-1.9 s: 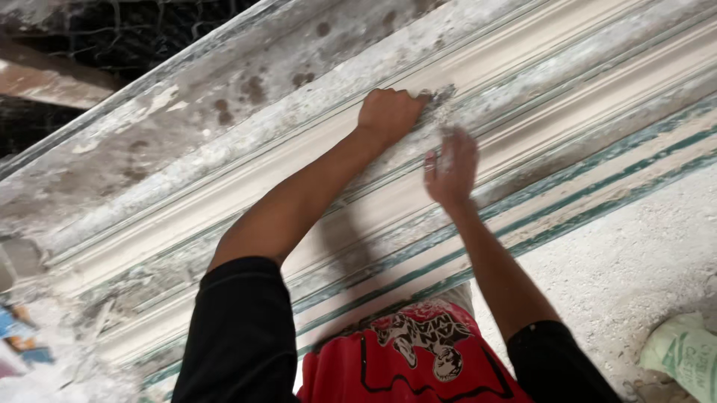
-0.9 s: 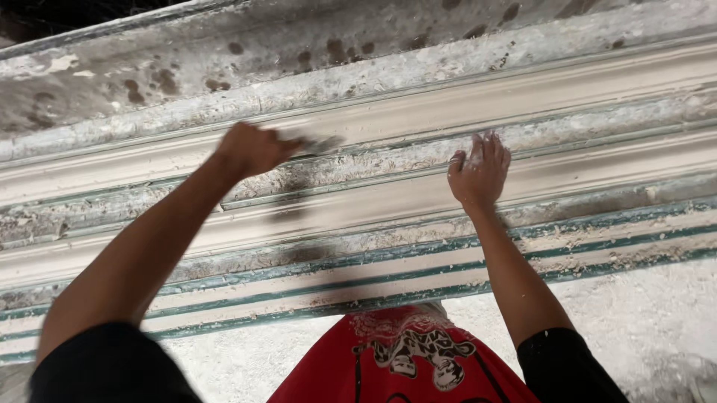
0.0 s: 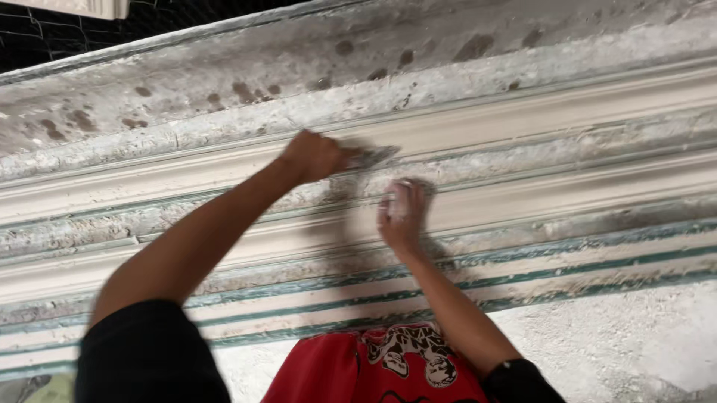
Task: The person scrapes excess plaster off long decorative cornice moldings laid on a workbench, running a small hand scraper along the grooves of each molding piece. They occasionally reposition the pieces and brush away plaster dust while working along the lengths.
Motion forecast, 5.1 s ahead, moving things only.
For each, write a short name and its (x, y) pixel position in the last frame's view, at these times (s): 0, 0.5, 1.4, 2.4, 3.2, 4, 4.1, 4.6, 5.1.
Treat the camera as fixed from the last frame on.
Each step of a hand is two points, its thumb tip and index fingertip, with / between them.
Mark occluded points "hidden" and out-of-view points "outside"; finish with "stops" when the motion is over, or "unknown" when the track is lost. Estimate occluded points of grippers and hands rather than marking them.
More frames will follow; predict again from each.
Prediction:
small metal hand scraper with purple handle: (367, 156) (405, 153) (390, 156) (465, 147) (573, 133) (557, 132) (555, 132) (522, 216) (384, 345)
left hand: (343, 171)/(353, 151) (389, 158)/(403, 145) (378, 162)/(389, 143) (435, 154)/(455, 143) (539, 139)/(536, 140) (541, 141)/(546, 127) (546, 142)/(547, 127) (528, 240)/(507, 222) (405, 358)/(382, 355)
right hand: (388, 198)/(392, 187) (528, 164)/(541, 151) (533, 164)/(550, 146) (534, 165)/(547, 151) (527, 167)/(532, 157) outside outside (642, 153)/(647, 156) (414, 295)/(414, 284)

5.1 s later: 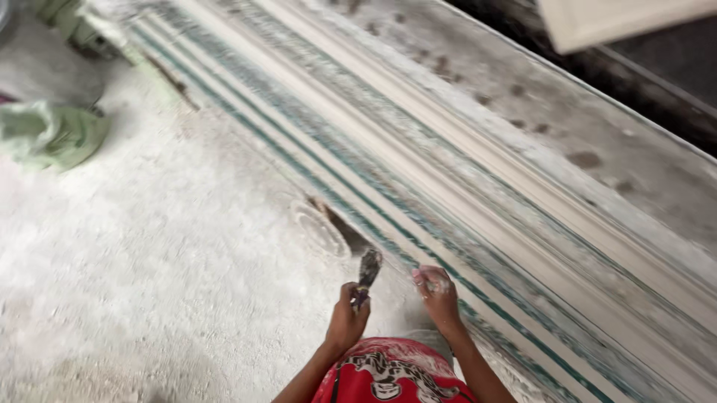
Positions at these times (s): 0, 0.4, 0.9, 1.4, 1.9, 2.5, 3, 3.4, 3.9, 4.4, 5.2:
small metal hand scraper with purple handle: (365, 278) (230, 291) (191, 199) (233, 111) (265, 61) (276, 33) (248, 14) (250, 7) (239, 6) (254, 4) (257, 4)
left hand: (368, 299)/(357, 282) (229, 303)/(237, 303) (190, 206)/(192, 213) (221, 100)/(232, 109) outside (251, 10)/(249, 11) (241, 20)/(244, 21) (245, 30)/(251, 35) (235, 23)/(244, 17) (240, 19)/(240, 10) (245, 5)/(256, 6)
right hand: (414, 272)/(419, 268) (308, 254)/(315, 252) (239, 193)/(254, 197) (226, 113)/(239, 100) (254, 65)/(270, 63) (272, 37)/(282, 35) (248, 16)/(254, 19) (248, 4)/(254, 9) (240, 5)/(245, 8) (253, 7)/(256, 21) (308, 62)/(318, 66)

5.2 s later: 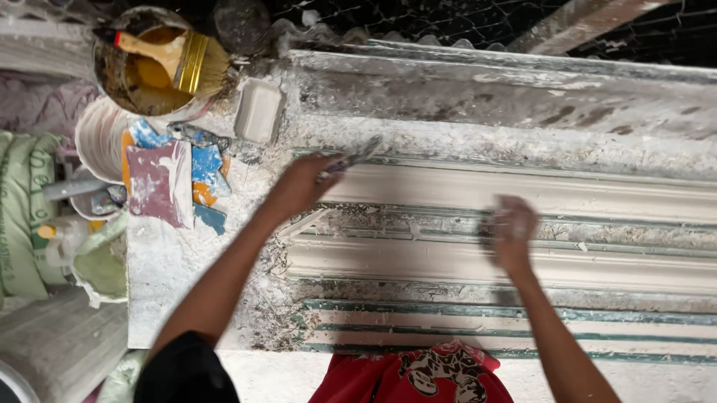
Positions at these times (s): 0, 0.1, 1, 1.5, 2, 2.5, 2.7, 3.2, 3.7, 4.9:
small metal hand scraper with purple handle: (350, 160) (335, 156) (419, 175) (452, 175) (452, 162) (454, 161) (462, 162) (447, 161) (475, 178) (473, 155)
left hand: (339, 177)/(344, 160) (318, 166)/(325, 151) (385, 180)/(403, 177) (417, 180)/(418, 177) (442, 168)/(445, 155) (445, 169)/(446, 153) (454, 167)/(454, 154) (433, 169)/(434, 161) (440, 179)/(473, 178) (465, 158)/(459, 148)
right hand: (501, 207)/(502, 194) (550, 216)/(566, 202) (551, 229)/(574, 216) (547, 228)/(570, 216) (546, 228)/(568, 215) (544, 227)/(566, 216) (545, 228)/(567, 214) (546, 229)/(568, 215) (543, 231)/(567, 217) (596, 223)/(622, 210)

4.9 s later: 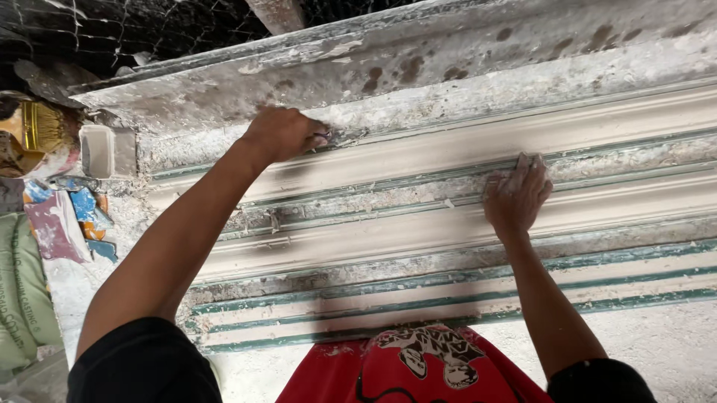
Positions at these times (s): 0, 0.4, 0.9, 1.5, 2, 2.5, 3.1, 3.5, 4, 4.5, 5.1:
small metal hand scraper with purple handle: (330, 138) (344, 141) (329, 138) (346, 148) (447, 126) (533, 102) (561, 101) (460, 125) (550, 99) (659, 73) (652, 69)
left hand: (318, 144)/(318, 135) (331, 147)/(331, 139) (332, 151)/(338, 133) (318, 159)/(343, 147) (434, 132)/(446, 132) (520, 108)/(521, 99) (546, 106)/(549, 101) (442, 126)/(465, 119) (540, 113)/(541, 96) (638, 86)/(632, 75) (649, 76)/(625, 67)
right hand: (498, 173)/(524, 154) (501, 175)/(530, 154) (504, 176)/(532, 157) (498, 176)/(530, 156) (499, 178)/(528, 154) (492, 169)/(522, 150) (619, 150)/(646, 127) (616, 154)/(638, 134) (624, 156)/(645, 135) (608, 154)/(628, 133) outside

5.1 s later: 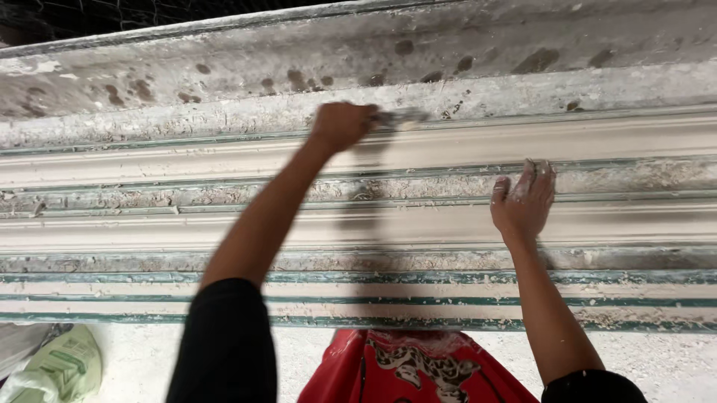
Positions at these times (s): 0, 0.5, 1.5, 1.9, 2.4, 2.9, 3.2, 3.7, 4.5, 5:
small metal hand scraper with purple handle: (390, 116) (321, 138) (569, 112) (383, 115) (451, 119) (637, 108) (497, 128) (579, 125) (593, 116) outside
left hand: (380, 122)/(374, 113) (305, 142)/(333, 133) (541, 119)/(542, 122) (379, 116)/(370, 107) (454, 123)/(443, 108) (628, 117)/(609, 113) (470, 133)/(500, 119) (539, 129)/(555, 125) (583, 123)/(576, 118) outside
right hand: (506, 182)/(529, 163) (494, 181)/(524, 165) (502, 190)/(527, 165) (490, 182)/(515, 160) (670, 172)/(699, 152) (707, 180)/outside (698, 182)/outside (704, 182)/outside (693, 181)/outside (667, 188)/(694, 158)

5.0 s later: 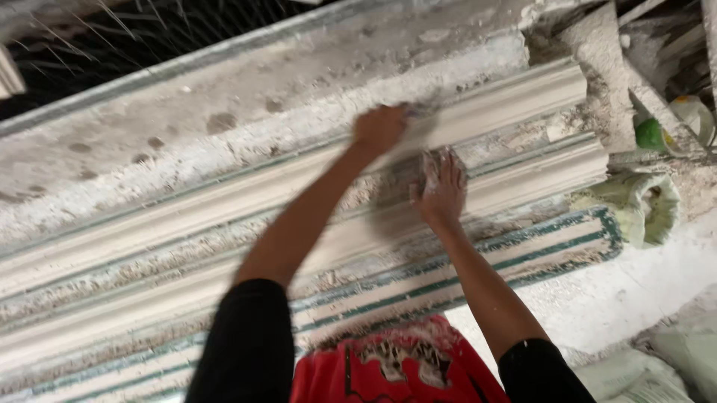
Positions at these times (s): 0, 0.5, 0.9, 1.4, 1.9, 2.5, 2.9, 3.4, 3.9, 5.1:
small metal hand scraper with purple handle: (413, 110) (383, 117) (393, 123) (378, 134) (389, 123) (391, 123) (395, 119) (400, 118) (439, 107) (439, 103)
left hand: (408, 117)/(412, 103) (378, 131)/(373, 112) (375, 139)/(390, 120) (359, 149)/(367, 134) (377, 131)/(373, 125) (380, 130)/(380, 118) (385, 127)/(383, 115) (392, 126)/(391, 117) (419, 117)/(429, 102) (428, 107)/(434, 95)
right hand: (414, 184)/(426, 153) (544, 127)/(562, 104) (539, 128)/(562, 107) (544, 125)/(567, 106) (543, 125)/(580, 108) (541, 123)/(577, 104) (540, 127)/(577, 108) (541, 126)/(579, 106) (541, 127)/(576, 109) (535, 127)/(570, 109)

